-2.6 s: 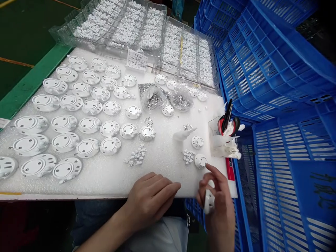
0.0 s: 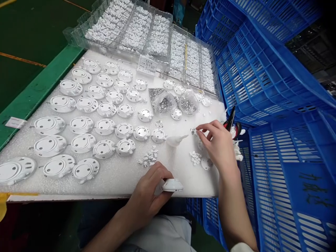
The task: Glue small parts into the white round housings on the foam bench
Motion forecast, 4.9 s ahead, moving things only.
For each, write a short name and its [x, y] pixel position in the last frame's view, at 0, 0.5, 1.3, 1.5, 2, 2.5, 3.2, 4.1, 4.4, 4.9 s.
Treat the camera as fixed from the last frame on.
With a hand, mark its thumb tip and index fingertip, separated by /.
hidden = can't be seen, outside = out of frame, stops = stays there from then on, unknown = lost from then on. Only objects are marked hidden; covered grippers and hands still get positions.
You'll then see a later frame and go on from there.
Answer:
white round housing: [172, 185] [172, 188] [173, 191] [171, 191] [171, 192] [172, 190] [173, 190] [171, 181] stops
left hand: [172, 183]/[173, 186] [173, 185]/[173, 189] [173, 189]/[173, 192] [174, 190]/[172, 193] [175, 190]/[173, 193] [174, 187]/[174, 190] [173, 186]/[175, 188] [168, 178]/[174, 177] stops
right hand: [199, 131]/[195, 131] [194, 109]/[188, 111] [187, 108]/[182, 109] [190, 106]/[185, 104] [193, 131]/[187, 131] [192, 126]/[187, 127] [199, 146]/[197, 149] [185, 168]/[181, 172] [186, 168]/[182, 172] [183, 167]/[181, 172]

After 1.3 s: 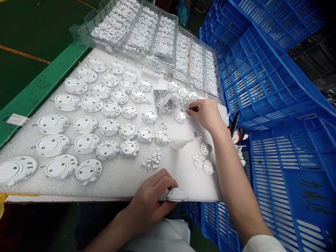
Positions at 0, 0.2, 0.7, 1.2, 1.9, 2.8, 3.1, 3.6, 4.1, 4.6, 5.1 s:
white round housing: [177, 195] [175, 196] [176, 197] [177, 195] [178, 194] [175, 185] [175, 185] [176, 184] stops
tiny metal pin: hidden hidden hidden hidden hidden [184, 171] [185, 171] [186, 175] [187, 179] [188, 185] [185, 187]
left hand: [178, 193]/[178, 196] [179, 195]/[177, 198] [180, 195]/[177, 197] [179, 192]/[178, 195] [177, 190]/[179, 193] [172, 182]/[179, 181] [175, 182]/[178, 182] [174, 180]/[179, 180] [172, 181]/[181, 182] stops
right hand: [191, 111]/[186, 112] [194, 108]/[189, 107] [196, 134]/[190, 134] [196, 130]/[191, 130] [202, 150]/[200, 153] [188, 171]/[184, 175] [189, 172]/[185, 175] [186, 170]/[184, 175] [190, 174]/[189, 181] [187, 183]/[187, 188] [184, 185]/[184, 190]

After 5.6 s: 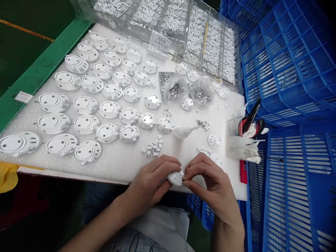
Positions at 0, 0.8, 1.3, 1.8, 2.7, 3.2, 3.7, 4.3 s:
white round housing: [176, 177] [174, 180] [182, 179] [181, 177] [182, 176] [180, 173] [176, 170] [175, 174]
left hand: [171, 173]/[183, 175] [173, 177]/[179, 177] [185, 188]/[186, 174] [182, 184]/[188, 174] [184, 182]/[188, 172] [177, 173]/[184, 170] [174, 170]/[178, 168] [173, 174]/[175, 171]
right hand: [179, 181]/[183, 182] [176, 202]/[184, 183] [186, 174]/[187, 173] [186, 173]/[188, 172] [187, 173]/[189, 173] [187, 173]/[185, 171] [185, 168]/[187, 164] [186, 149]/[183, 153]

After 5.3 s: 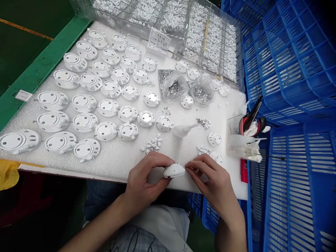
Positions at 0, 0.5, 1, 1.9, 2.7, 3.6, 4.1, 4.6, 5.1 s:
white round housing: [174, 171] [174, 172] [175, 171] [176, 172] [175, 175] [177, 178] [177, 177] [178, 177] [183, 181]
left hand: [172, 171]/[175, 168] [172, 172]/[174, 169] [173, 172]/[175, 169] [171, 169]/[181, 171] [171, 171]/[182, 176] [170, 172]/[181, 176] [171, 173]/[183, 175] [172, 172]/[182, 175] [184, 188]/[185, 176]
right hand: [189, 167]/[186, 169] [194, 171]/[191, 173] [192, 170]/[189, 173] [183, 175]/[183, 177] [180, 178]/[184, 180] [185, 183]/[185, 181] [185, 180]/[184, 180] [184, 182]/[184, 180] [186, 177]/[188, 178]

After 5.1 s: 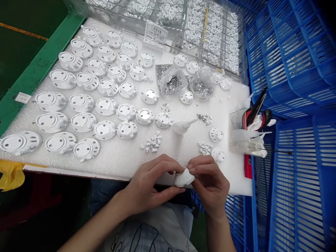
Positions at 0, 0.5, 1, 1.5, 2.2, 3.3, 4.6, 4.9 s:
white round housing: [184, 178] [184, 179] [188, 180] [191, 176] [179, 169] [183, 160] stops
translucent glue bottle: [181, 129] [181, 129] [181, 129] [181, 129] [181, 129] [238, 159] [227, 163] [227, 163]
left hand: [185, 186]/[185, 173] [185, 188]/[188, 179] [188, 192]/[199, 177] [190, 185]/[203, 174] [185, 181]/[180, 161] [190, 163]/[182, 157] stops
right hand: [187, 175]/[189, 175] [186, 173]/[188, 174] [191, 172]/[197, 176] [193, 169]/[199, 174] [193, 140]/[199, 130] [240, 152]/[227, 167] [223, 153]/[222, 170] [223, 153]/[222, 170]

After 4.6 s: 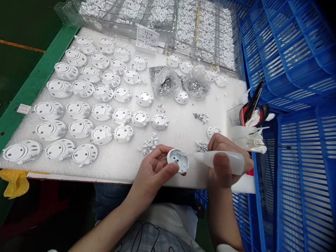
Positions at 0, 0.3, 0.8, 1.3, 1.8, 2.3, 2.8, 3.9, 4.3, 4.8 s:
white round housing: [178, 162] [178, 161] [178, 161] [177, 161] [176, 160] [177, 161] [178, 162] [177, 161] [179, 161] [187, 170]
translucent glue bottle: [222, 162] [222, 161] [227, 162] [215, 127] [189, 133] stops
thin metal rod: [279, 147] [279, 147] [279, 147] [279, 147] [278, 148] [277, 149] [243, 161] [309, 169] [294, 155] hidden
left hand: [184, 163]/[177, 157] [186, 164]/[177, 158] [184, 164]/[177, 157] [182, 161]/[177, 157] [180, 160]/[176, 157] [182, 162]/[176, 158] [184, 164]/[177, 160] [182, 162]/[177, 157] [182, 163]/[179, 157] [192, 181]/[192, 163]
right hand: [215, 152]/[218, 169] [216, 152]/[219, 169] [220, 151]/[220, 170] [206, 131]/[201, 126] [221, 141]/[231, 135] [280, 138]/[278, 147] [328, 165]/[284, 176] [323, 161]/[281, 153] outside/[317, 165] [208, 166]/[204, 166]

